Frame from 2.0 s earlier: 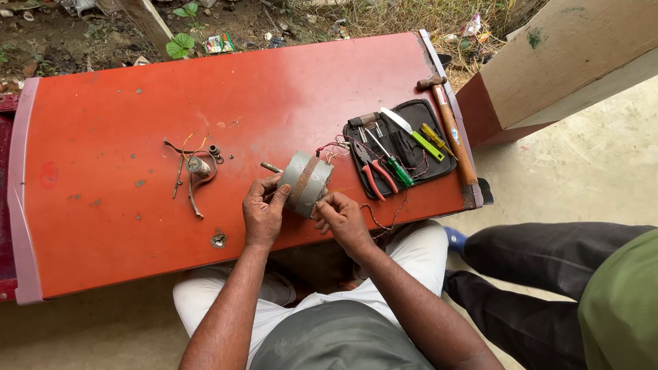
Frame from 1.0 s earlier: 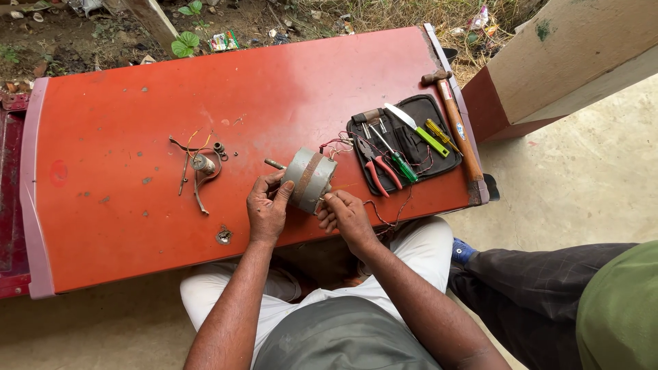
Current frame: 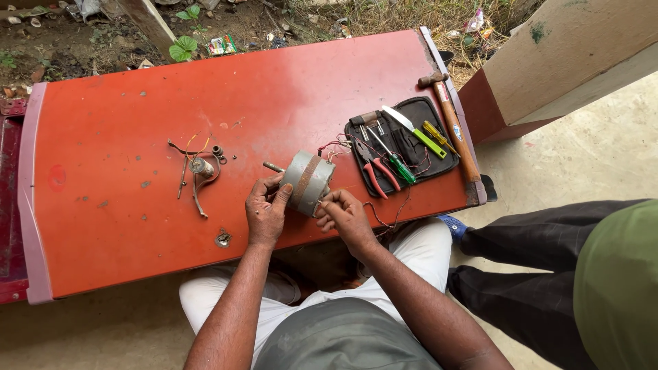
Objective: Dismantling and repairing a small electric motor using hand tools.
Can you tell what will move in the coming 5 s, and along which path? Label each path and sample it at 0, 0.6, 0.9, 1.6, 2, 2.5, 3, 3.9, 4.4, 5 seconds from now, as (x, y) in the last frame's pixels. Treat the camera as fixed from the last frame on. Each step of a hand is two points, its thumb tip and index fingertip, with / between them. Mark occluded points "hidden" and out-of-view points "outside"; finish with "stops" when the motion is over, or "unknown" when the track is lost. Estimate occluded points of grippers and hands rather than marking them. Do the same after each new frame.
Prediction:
left hand: (288, 185)/(285, 178) (288, 186)/(285, 179) (288, 186)/(285, 179) (288, 185)/(285, 178) (288, 185)/(285, 179) (288, 184)/(285, 177) (288, 185)/(285, 178) (277, 177)/(284, 175) (279, 173)/(282, 181) (278, 168)/(281, 183)

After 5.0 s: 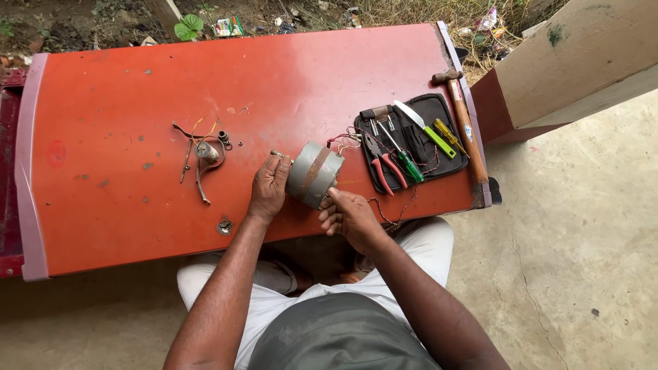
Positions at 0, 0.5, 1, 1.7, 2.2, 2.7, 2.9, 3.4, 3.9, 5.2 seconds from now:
long thin metal bolt: hidden hidden hidden hidden hidden hidden (277, 174) (174, 184) (193, 157) hidden
left hand: (286, 159)/(289, 174) (288, 157)/(293, 177) (281, 164)/(290, 177) (286, 165)/(290, 178) (286, 165)/(290, 177) (277, 165)/(282, 177) (269, 165)/(279, 176) (150, 171)/(166, 175) (199, 155)/(194, 157) (327, 210)/(306, 179)
right hand: (334, 190)/(325, 205) (324, 200)/(327, 195) (330, 192)/(326, 203) (334, 192)/(328, 198) (324, 206)/(328, 198) (327, 196)/(327, 187) (318, 199)/(309, 190) (322, 206)/(318, 198) (324, 203)/(319, 195) (225, 210)/(212, 190)

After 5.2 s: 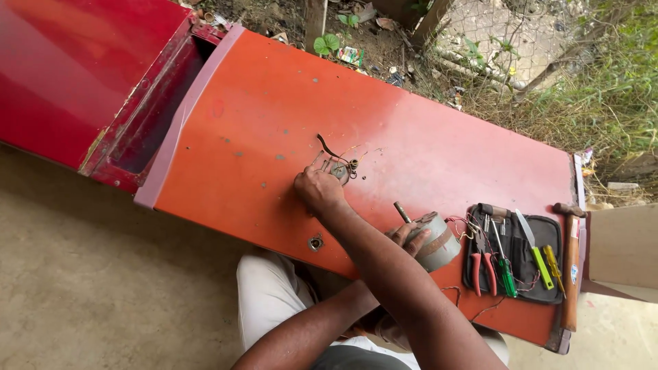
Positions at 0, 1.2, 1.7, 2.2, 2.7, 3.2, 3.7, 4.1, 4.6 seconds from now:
grey cylindrical electric motor: (432, 243) (428, 240) (424, 238) (424, 230) (420, 232) (424, 234) (424, 233) (424, 226) (428, 225)
left hand: (423, 266)/(424, 230) (444, 258)/(423, 205) (400, 230)/(405, 223) (403, 222)/(411, 215) (394, 221)/(400, 223) (404, 229)/(403, 224) (401, 224)/(401, 223) (406, 209)/(406, 209) (412, 204)/(410, 203)
right hand: (311, 209)/(311, 186) (414, 277)/(443, 246) (417, 267)/(442, 238) (417, 257)/(442, 233) (414, 260)/(442, 235) (415, 261)/(442, 238) (442, 260)/(438, 254) (475, 283)/(493, 262) (482, 262)/(489, 271)

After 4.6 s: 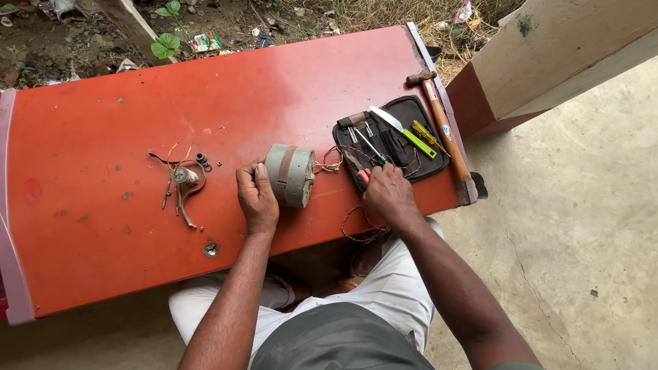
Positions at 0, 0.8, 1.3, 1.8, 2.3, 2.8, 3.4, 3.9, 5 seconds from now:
red-handled pliers: (361, 173) (336, 227) (338, 215) (339, 211) (340, 210) (361, 176) stops
left hand: (260, 168)/(263, 167) (262, 170)/(263, 175) (262, 178)/(266, 177) (261, 180)/(266, 181) (262, 178)/(266, 179) (262, 179)/(265, 178) (260, 179)/(265, 178) (260, 179)/(264, 179) (259, 179)/(261, 183)
right hand: (364, 176)/(377, 178) (356, 249)/(331, 232) (362, 231)/(334, 224) (367, 226)/(341, 222) (366, 223)/(341, 223) (362, 186)/(372, 171) (310, 192)/(309, 207) (307, 201)/(310, 204) (309, 204)/(310, 197)

